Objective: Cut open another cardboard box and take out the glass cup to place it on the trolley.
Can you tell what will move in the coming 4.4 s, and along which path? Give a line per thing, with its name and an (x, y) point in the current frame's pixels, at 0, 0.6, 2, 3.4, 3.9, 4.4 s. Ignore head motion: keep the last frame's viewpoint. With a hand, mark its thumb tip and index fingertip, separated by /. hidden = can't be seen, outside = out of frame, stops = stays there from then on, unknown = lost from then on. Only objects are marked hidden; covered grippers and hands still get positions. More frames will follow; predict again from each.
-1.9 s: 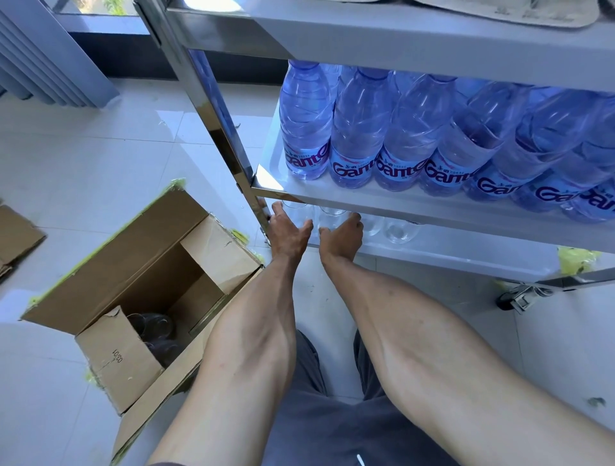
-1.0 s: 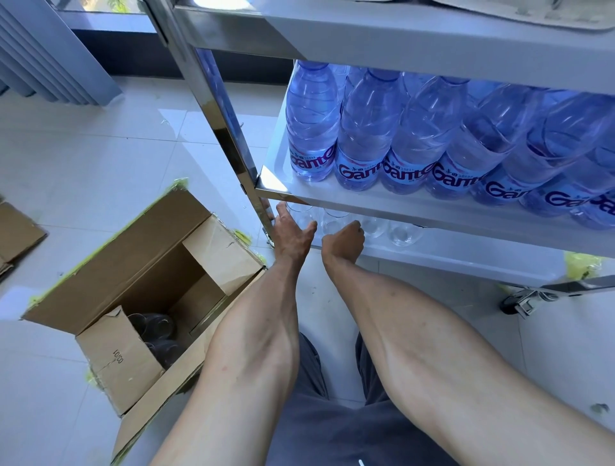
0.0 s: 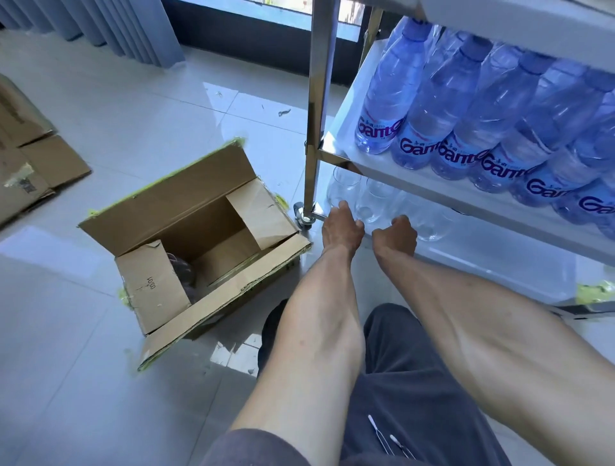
left hand: (355, 220)/(346, 214) (376, 219)/(357, 213) (394, 207)/(366, 205) (204, 260)/(157, 253) (185, 287)/(149, 284) (193, 279)/(166, 281)
right hand: (382, 234)/(394, 224) (388, 231)/(401, 221) (430, 225)/(449, 227) (229, 253)/(242, 237) (260, 245)/(261, 214) (242, 229)/(258, 226)

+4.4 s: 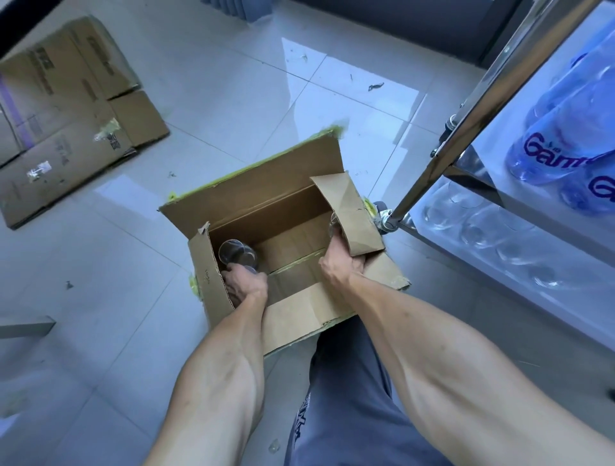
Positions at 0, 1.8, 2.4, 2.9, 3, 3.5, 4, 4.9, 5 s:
clear glass cup: (237, 256) (253, 246) (303, 225) (438, 239) (468, 254) (572, 298) (594, 300) (586, 298) (586, 298)
clear glass cup: (336, 227) (324, 237) (360, 217) (513, 261) (550, 274) outside outside outside outside
left hand: (260, 276)/(234, 272) (273, 241)/(244, 250) (333, 239)/(298, 239) (505, 276)/(455, 252) (539, 296)/(490, 274) outside/(607, 305) outside outside/(604, 306) outside/(591, 307)
right hand: (321, 233)/(335, 230) (324, 253)/(340, 235) (352, 250)/(389, 229) (525, 315)/(577, 301) (551, 320)/(605, 316) outside outside outside outside

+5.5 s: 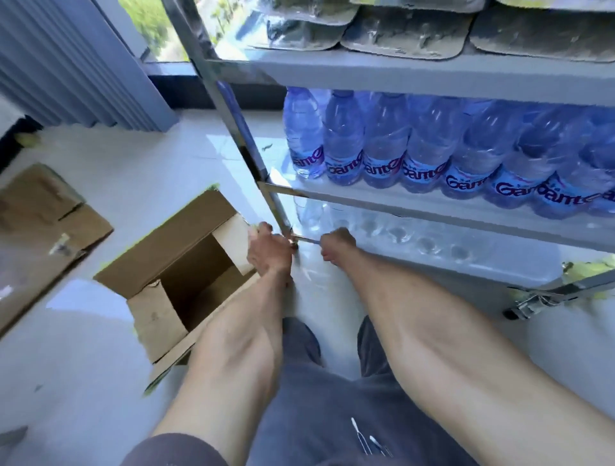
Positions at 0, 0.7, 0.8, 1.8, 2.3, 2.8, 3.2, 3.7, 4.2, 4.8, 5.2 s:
clear glass cup: hidden hidden hidden (221, 243) (341, 277) (474, 257) (507, 254) (501, 255) (497, 259) stops
left hand: (272, 234)/(270, 230) (231, 269)/(222, 264) (238, 252)/(238, 254) (230, 238)/(210, 246) (349, 264)/(333, 258) (407, 252)/(391, 253) (403, 256)/(380, 247) (383, 255)/(367, 247) (345, 246)/(343, 251) (288, 232)/(292, 238) (306, 213)/(310, 216)
right hand: (325, 240)/(325, 241) (249, 235)/(248, 227) (253, 234)/(251, 226) (266, 250)/(263, 242) (334, 275)/(357, 252) (465, 274)/(498, 271) (496, 264)/(535, 259) (490, 256)/(534, 254) (405, 264)/(409, 266) (337, 234)/(341, 227) (351, 207)/(354, 195)

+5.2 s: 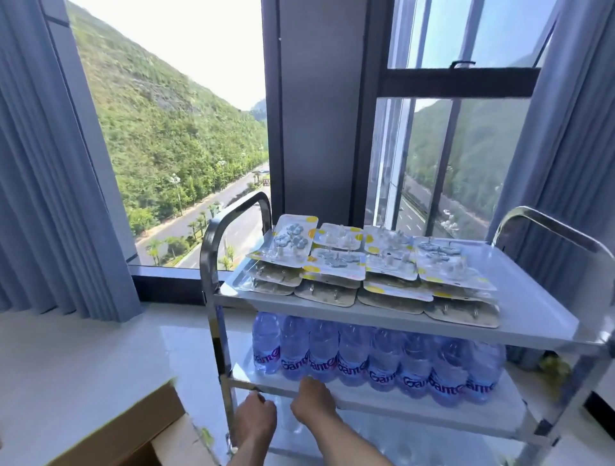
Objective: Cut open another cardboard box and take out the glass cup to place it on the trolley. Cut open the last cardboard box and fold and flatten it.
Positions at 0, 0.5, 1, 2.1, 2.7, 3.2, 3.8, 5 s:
left hand: (263, 406)/(266, 409) (273, 413)/(271, 414) (266, 378)/(258, 365) (259, 435)/(250, 437) (236, 433)/(237, 434) (138, 464)/(134, 462) (100, 458)/(103, 457) outside
right hand: (301, 398)/(303, 387) (302, 407)/(307, 393) (306, 385)/(304, 379) (316, 451)/(319, 442) (291, 443)/(294, 437) (170, 454)/(169, 454) (157, 411)/(157, 416) outside

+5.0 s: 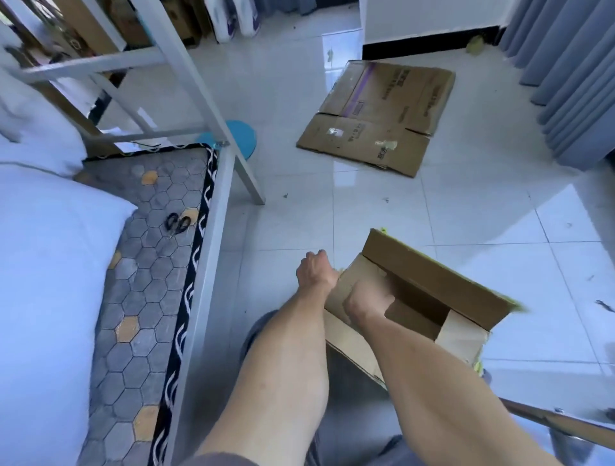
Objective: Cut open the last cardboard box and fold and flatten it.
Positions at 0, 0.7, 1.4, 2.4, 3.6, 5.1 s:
brown CLEAR cardboard box with yellow tape: (418, 307) (418, 307) (418, 307) (418, 307) (407, 314) (437, 228)
black-handled scissors: (176, 227) (176, 227) (176, 227) (283, 235) (426, 299) (469, 292)
left hand: (325, 268)/(322, 261) (266, 222)/(256, 209) (221, 228)/(187, 213) (272, 218)/(276, 222) (435, 274)/(443, 273) (419, 190)/(429, 174)
right hand: (359, 299)/(362, 293) (301, 229)/(309, 226) (281, 238)/(288, 236) (299, 246)/(303, 244) (423, 305)/(420, 307) (445, 265)/(452, 283)

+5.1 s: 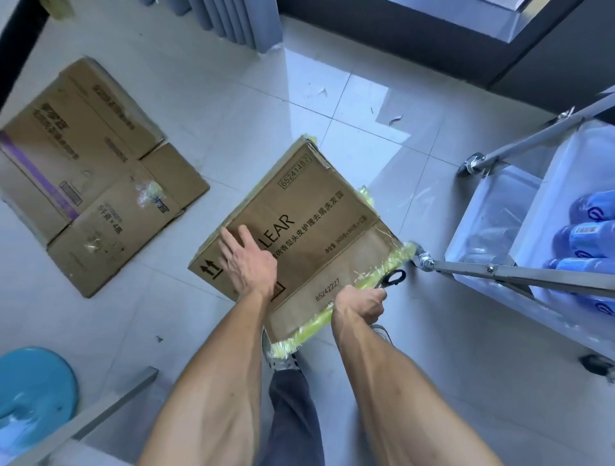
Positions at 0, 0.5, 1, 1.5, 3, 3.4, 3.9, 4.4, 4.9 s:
brown CLEAR cardboard box with yellow tape: (298, 240) (354, 277) (361, 247) (359, 240) (348, 284) (328, 274) (330, 272) (331, 277) (330, 281)
black-handled scissors: (386, 282) (391, 258) (395, 240) (381, 207) (295, 264) (277, 271) (278, 272) (279, 276) (278, 284)
left hand: (258, 256)/(242, 233) (305, 283)/(297, 266) (316, 236)/(307, 223) (319, 225)/(315, 207) (297, 277)/(273, 268) (284, 283)/(268, 277) (282, 286)/(273, 281) (278, 290)/(266, 282) (278, 295)/(271, 290)

